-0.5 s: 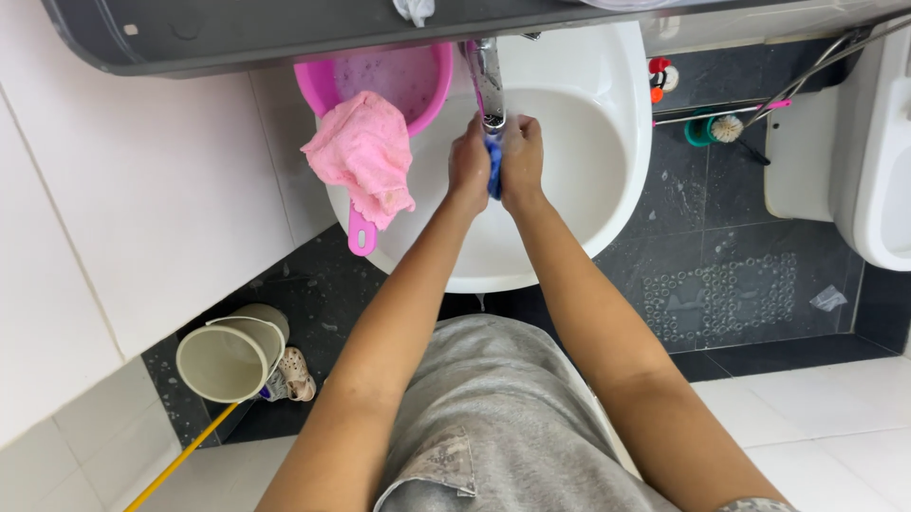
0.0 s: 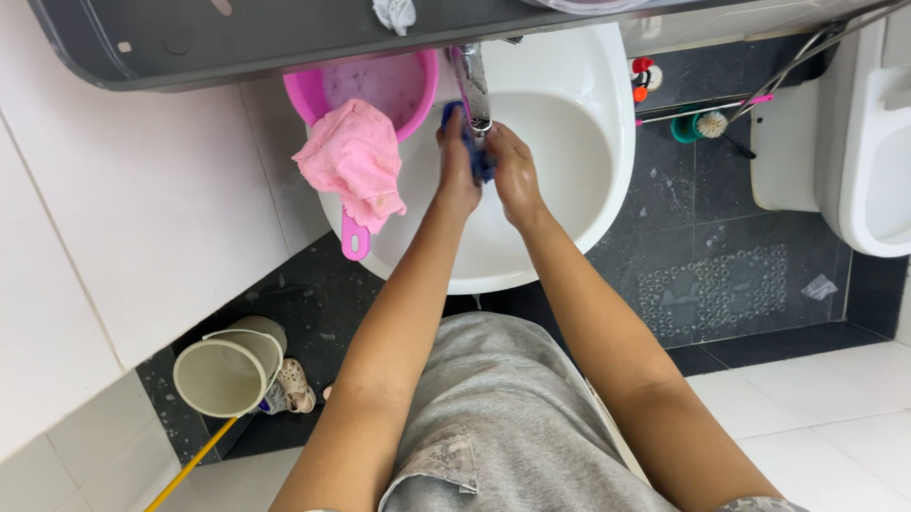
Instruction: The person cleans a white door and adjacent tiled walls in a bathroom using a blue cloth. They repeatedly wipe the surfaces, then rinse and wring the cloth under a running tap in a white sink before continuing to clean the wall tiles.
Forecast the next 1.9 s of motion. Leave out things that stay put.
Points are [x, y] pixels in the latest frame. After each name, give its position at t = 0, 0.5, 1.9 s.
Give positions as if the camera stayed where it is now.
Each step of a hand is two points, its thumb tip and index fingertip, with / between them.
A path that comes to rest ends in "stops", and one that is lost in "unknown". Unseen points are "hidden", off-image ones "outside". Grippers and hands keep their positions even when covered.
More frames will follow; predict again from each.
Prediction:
blue cloth: [474, 148] [476, 171] [518, 203]
left hand: [457, 117]/[452, 122] [457, 112]/[480, 113] [511, 182]/[504, 175]
right hand: [493, 131]/[475, 130] [482, 80]/[476, 62] [547, 170]/[539, 194]

